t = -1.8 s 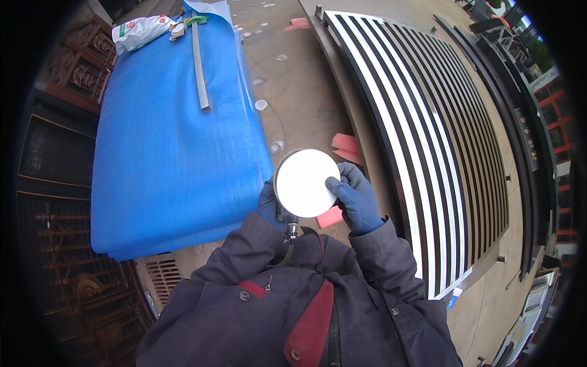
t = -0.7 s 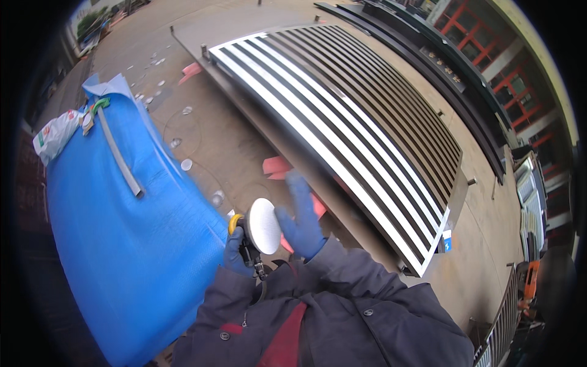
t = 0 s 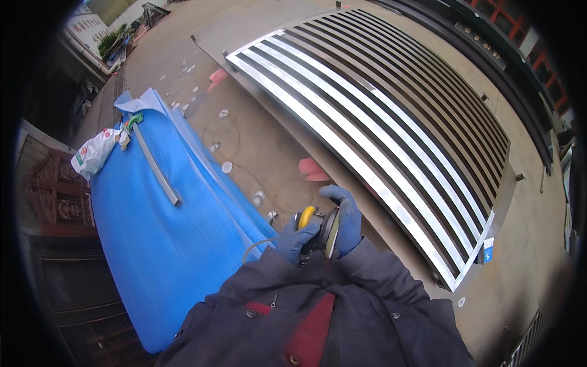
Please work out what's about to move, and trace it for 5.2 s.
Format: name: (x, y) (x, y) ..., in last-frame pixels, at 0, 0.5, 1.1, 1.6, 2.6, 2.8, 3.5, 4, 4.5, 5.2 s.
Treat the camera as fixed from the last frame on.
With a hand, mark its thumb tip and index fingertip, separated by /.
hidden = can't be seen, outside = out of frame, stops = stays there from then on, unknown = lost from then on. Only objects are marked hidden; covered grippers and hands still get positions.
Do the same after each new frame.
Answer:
yellow and black pneumatic orbital sander: (318, 228) (298, 177) (267, 123) (278, 50) (362, 88) (361, 87) (362, 81) (352, 70) (366, 85) (367, 92)
left hand: (313, 224)/(313, 212) (298, 172)/(296, 166) (267, 122)/(265, 110) (277, 55)/(280, 36) (359, 91)/(370, 83) (359, 91)/(368, 82) (366, 75)/(366, 81) (356, 66)/(359, 67) (366, 90)/(372, 80) (365, 97)/(371, 86)
right hand: (348, 199)/(336, 183) (336, 171)/(342, 162) (324, 157)/(333, 153) (354, 136)/(367, 136) (370, 151)/(387, 159) (369, 148)/(386, 158) (380, 143)/(395, 153) (388, 107)/(396, 113) (376, 154)/(390, 163) (375, 155)/(390, 162)

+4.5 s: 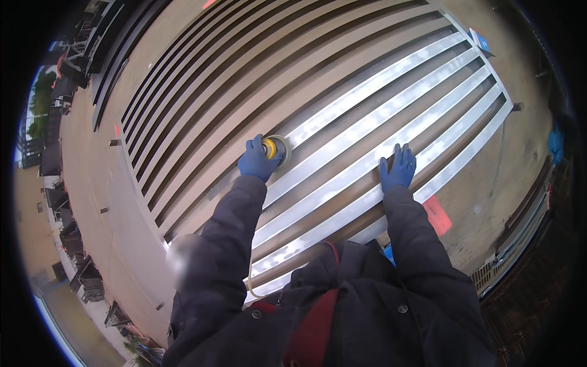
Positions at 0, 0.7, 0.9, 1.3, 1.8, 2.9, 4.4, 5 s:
yellow and black pneumatic orbital sander: (272, 150) (282, 148) (275, 150) (280, 147) (275, 148) (277, 152) (252, 172) (259, 167)
left hand: (282, 153)/(260, 137) (290, 154)/(270, 139) (284, 154)/(265, 142) (286, 151)/(269, 139) (283, 152)/(265, 141) (285, 151)/(264, 144) (259, 173)/(237, 167) (267, 169)/(246, 160)

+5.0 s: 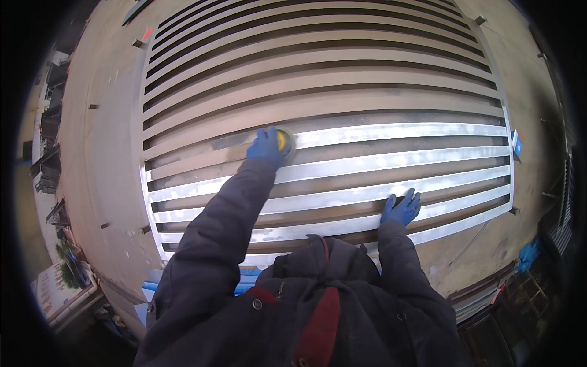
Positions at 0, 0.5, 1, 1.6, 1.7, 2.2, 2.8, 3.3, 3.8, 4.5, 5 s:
yellow and black pneumatic orbital sander: (281, 142) (305, 137) (213, 160) (211, 158) (213, 157) (235, 151) (278, 144) (264, 146) (264, 147) (263, 149) (272, 146)
pale yellow air hose: hidden hidden hidden hidden hidden hidden hidden hidden hidden (235, 224) (170, 207)
left hand: (288, 148)/(271, 128) (307, 145)/(293, 124) (219, 160)/(200, 149) (217, 160)/(198, 149) (219, 157)/(200, 146) (243, 152)/(221, 138) (283, 153)/(269, 131) (271, 157)/(256, 127) (274, 159)/(251, 133) (262, 246)/(253, 234) (194, 218)/(193, 216)

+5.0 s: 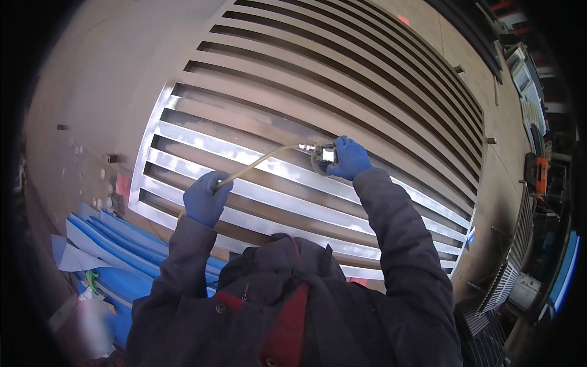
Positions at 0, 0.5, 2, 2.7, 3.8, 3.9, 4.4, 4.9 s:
yellow and black pneumatic orbital sander: (328, 156) (350, 163) (329, 155) (323, 157) (334, 164) (328, 158) (331, 156) (332, 161)
pale yellow air hose: (252, 165) (282, 193) (268, 185) (263, 188) (277, 198) (270, 194) stops
left hand: (229, 184)/(226, 181) (261, 208)/(258, 201) (252, 216)/(250, 210) (245, 221)/(243, 214) (256, 224)/(255, 218) stops
right hand: (328, 168)/(336, 148) (349, 173)/(353, 153) (324, 166)/(329, 149) (326, 165)/(323, 148) (337, 168)/(335, 153) (333, 164)/(331, 149) (337, 164)/(334, 145) (336, 168)/(334, 152)

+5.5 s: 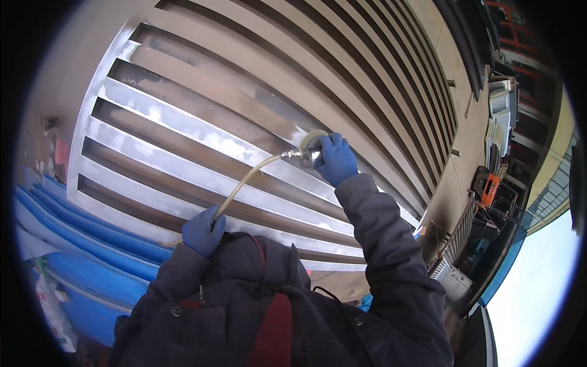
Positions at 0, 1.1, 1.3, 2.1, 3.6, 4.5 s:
yellow and black pneumatic orbital sander: (315, 153) (327, 162) (347, 177) (331, 161) (336, 165) (334, 165)
pale yellow air hose: (242, 183) (258, 187) (288, 197) (260, 186) (266, 188) (263, 179)
left hand: (222, 218)/(218, 207) (236, 220)/(232, 203) (258, 233)/(256, 214) (234, 224)/(231, 210) (233, 227)/(229, 211) (226, 221)/(222, 205)
right hand: (321, 160)/(321, 146) (333, 169)/(334, 155) (351, 183)/(353, 169) (334, 169)/(338, 153) (339, 172)/(345, 157) (333, 172)/(342, 158)

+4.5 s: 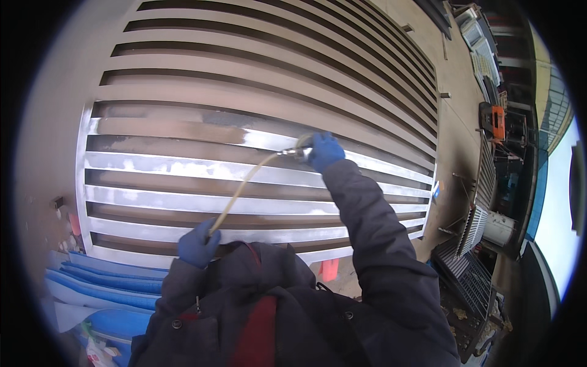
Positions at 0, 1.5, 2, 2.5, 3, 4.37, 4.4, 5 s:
yellow and black pneumatic orbital sander: (308, 150) (210, 126) (192, 122) (167, 111) (207, 126) (208, 122) (208, 123) (200, 124)
pale yellow air hose: (240, 188) (138, 198) (99, 156) (91, 154) (115, 174) (125, 172) (125, 171) (119, 168)
left hand: (218, 236)/(212, 222) (130, 274)/(127, 266) (71, 217)/(74, 210) (76, 224)/(81, 218) (99, 229)/(101, 223) stops
right hand: (310, 158)/(313, 141) (207, 138)/(215, 109) (185, 132)/(198, 107) (160, 118)/(171, 100) (198, 135)/(211, 113) (196, 126)/(205, 109) (198, 126)/(208, 109) (192, 127)/(204, 110)

